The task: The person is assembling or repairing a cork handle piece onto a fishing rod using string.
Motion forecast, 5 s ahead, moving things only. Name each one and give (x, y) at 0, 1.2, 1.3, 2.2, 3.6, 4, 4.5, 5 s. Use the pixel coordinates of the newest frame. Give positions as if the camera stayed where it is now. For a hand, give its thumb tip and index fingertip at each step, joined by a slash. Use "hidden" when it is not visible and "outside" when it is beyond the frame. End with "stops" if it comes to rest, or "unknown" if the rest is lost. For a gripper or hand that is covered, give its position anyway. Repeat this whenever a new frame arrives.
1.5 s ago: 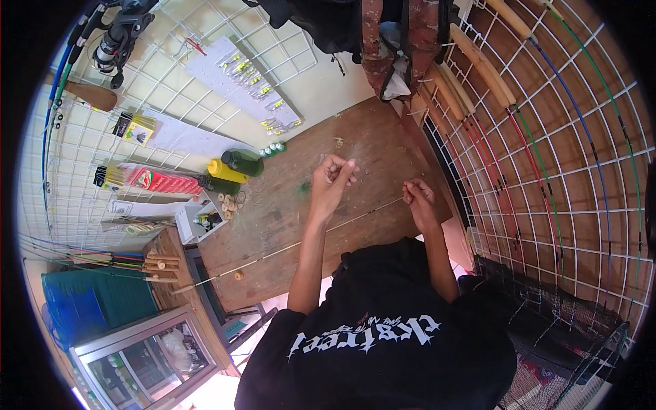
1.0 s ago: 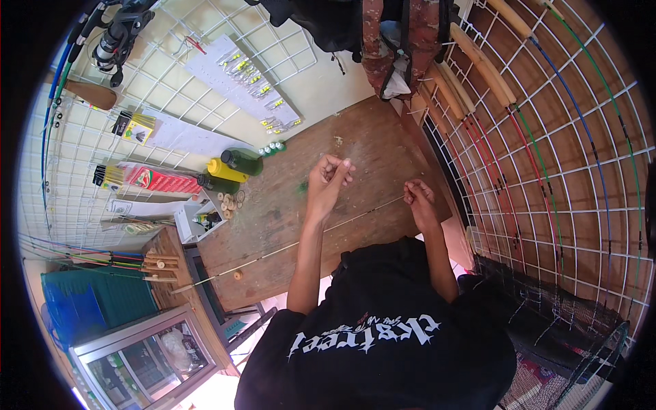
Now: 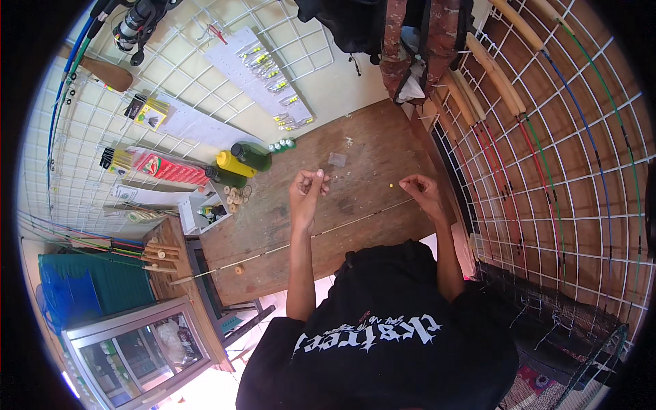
fishing line with small yellow float: (391, 186) hidden hidden hidden (419, 188) stops
left hand: (321, 173)/(320, 179) (385, 191)/(385, 191) (383, 186)/(381, 184) (342, 220)/(341, 220) (307, 227)/(303, 230) stops
right hand: (401, 185)/(403, 186) (396, 200)/(393, 198) (408, 196)/(405, 195) (449, 161)/(448, 161) (380, 209)/(380, 205) stops

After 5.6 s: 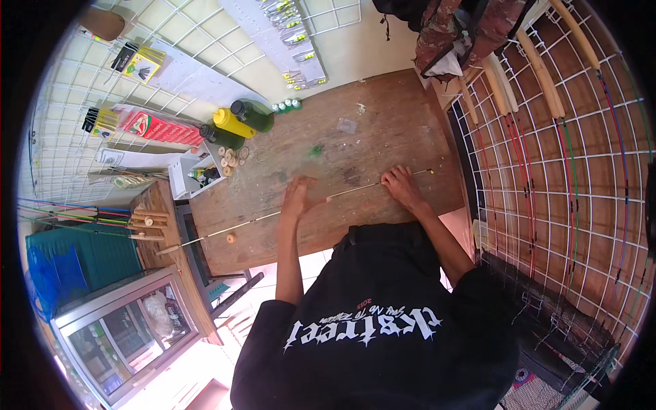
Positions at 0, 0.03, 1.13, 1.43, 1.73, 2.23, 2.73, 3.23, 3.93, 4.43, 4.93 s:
thin pale fishing rod with wooden handle: (297, 208) (300, 205) (299, 193) (295, 195) (292, 195) (288, 194) (287, 193) (285, 194) (286, 193) (288, 194) (306, 189)
fishing line with small yellow float: (432, 171) (434, 173) (464, 146) (470, 136) (476, 126) (474, 122) (474, 122) (475, 121) (475, 132) (465, 135) (457, 146)
left hand: (323, 194)/(313, 187) (328, 191)/(317, 183) (382, 168)/(381, 162) (375, 163)/(372, 161) (368, 159)/(364, 158) (366, 163)/(359, 160) (363, 161)/(358, 160) (365, 162)/(361, 161) (369, 150)/(366, 145) (377, 153)/(374, 148) (391, 155)/(387, 152)
right hand: (385, 183)/(387, 180) (386, 183)/(389, 181) (402, 168)/(398, 160) (400, 163)/(398, 156) (406, 153)/(409, 146) (403, 160)/(405, 153) (406, 160)/(407, 154) (397, 157)/(400, 151) (393, 158)/(398, 154) (393, 159)/(394, 154) (404, 162)/(405, 155)

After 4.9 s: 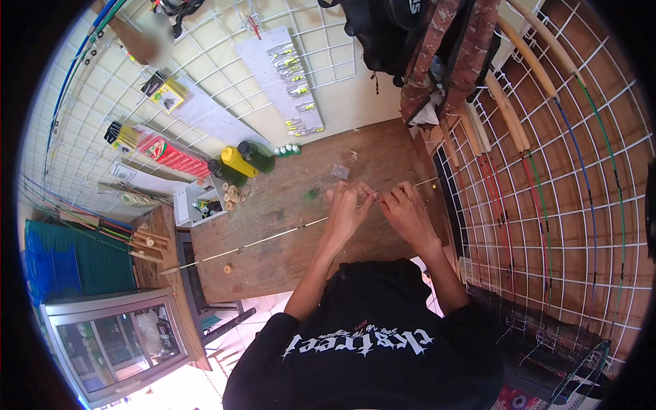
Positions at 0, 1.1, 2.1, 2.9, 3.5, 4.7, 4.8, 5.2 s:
left hand: (374, 198)/(370, 195) (380, 200)/(380, 200) (377, 207)/(375, 202) (373, 206)/(372, 203) (369, 205)/(367, 200) (367, 212)/(368, 207) stops
right hand: (386, 204)/(387, 198) (387, 204)/(388, 200) (386, 208)/(387, 203) (381, 205)/(382, 202) (376, 207)/(378, 205) (385, 212)/(387, 210) (386, 212)/(388, 210) (390, 212)/(392, 210)

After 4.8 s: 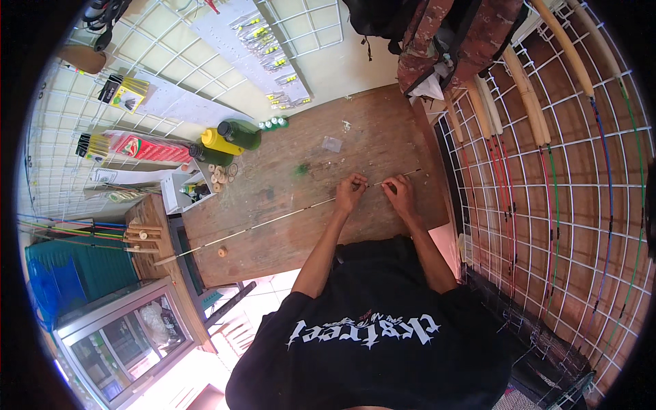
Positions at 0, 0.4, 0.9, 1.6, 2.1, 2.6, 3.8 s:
left hand: (364, 185)/(365, 180) (365, 185)/(365, 181) (368, 187)/(367, 182) (370, 187)/(368, 182) (369, 188)/(368, 183) (370, 188)/(368, 182) (343, 192)/(341, 191)
right hand: (385, 186)/(387, 183) (389, 186)/(391, 183) (385, 187)/(387, 184) (380, 188)/(382, 187) (380, 189)/(383, 187) (379, 188)/(383, 187) (405, 173)/(405, 171)

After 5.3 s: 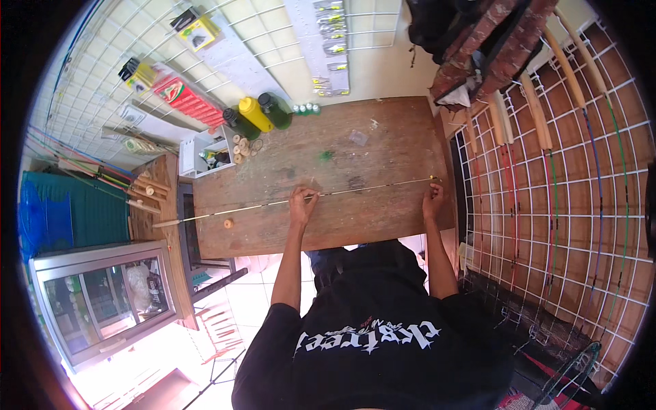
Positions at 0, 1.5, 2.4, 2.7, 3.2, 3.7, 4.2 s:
thin pale fishing rod with wooden handle: (292, 200) (246, 186) (165, 97) (167, 87) (179, 82) (204, 75) (218, 50)
left hand: (317, 195)/(315, 193) (196, 213)/(195, 210) (212, 162)/(204, 137) (216, 162)/(223, 156) (225, 166)/(231, 165) (239, 186)/(242, 183) (258, 205)/(260, 194)
right hand: (426, 191)/(430, 185) (296, 167)/(297, 164) (111, 37)/(121, 26) (100, 16)/(113, 9) unknown

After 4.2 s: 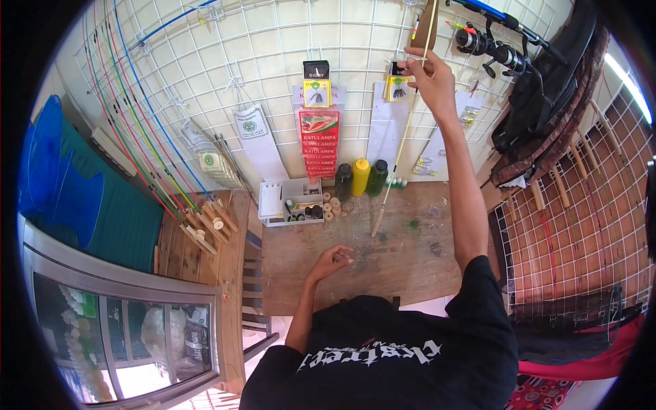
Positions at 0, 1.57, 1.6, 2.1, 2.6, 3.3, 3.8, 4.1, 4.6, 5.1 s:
thin pale fishing rod with wooden handle: (412, 111) (403, 139) stops
small round cork spool: (313, 280) (313, 280) (313, 280) (313, 280) (316, 273) (321, 264) (316, 251) (305, 252) (298, 255) (327, 254)
left hand: (351, 262)/(351, 252) (314, 279)/(322, 284) (310, 277)/(318, 282) (287, 262)/(284, 259) (314, 248)/(309, 241) (321, 273)/(318, 262) (321, 262)/(312, 244) (312, 263)/(301, 246) (300, 266)/(292, 252) (327, 265)/(323, 248)
right hand: (411, 59)/(410, 50) (394, 242)/(392, 238) (396, 241)/(395, 237) (396, 238)/(396, 232) (391, 245)/(390, 237) (366, 260)/(363, 248) (371, 252)/(368, 260) (452, 214)/(443, 218) (490, 222)/(481, 222) (391, 230)/(393, 213)

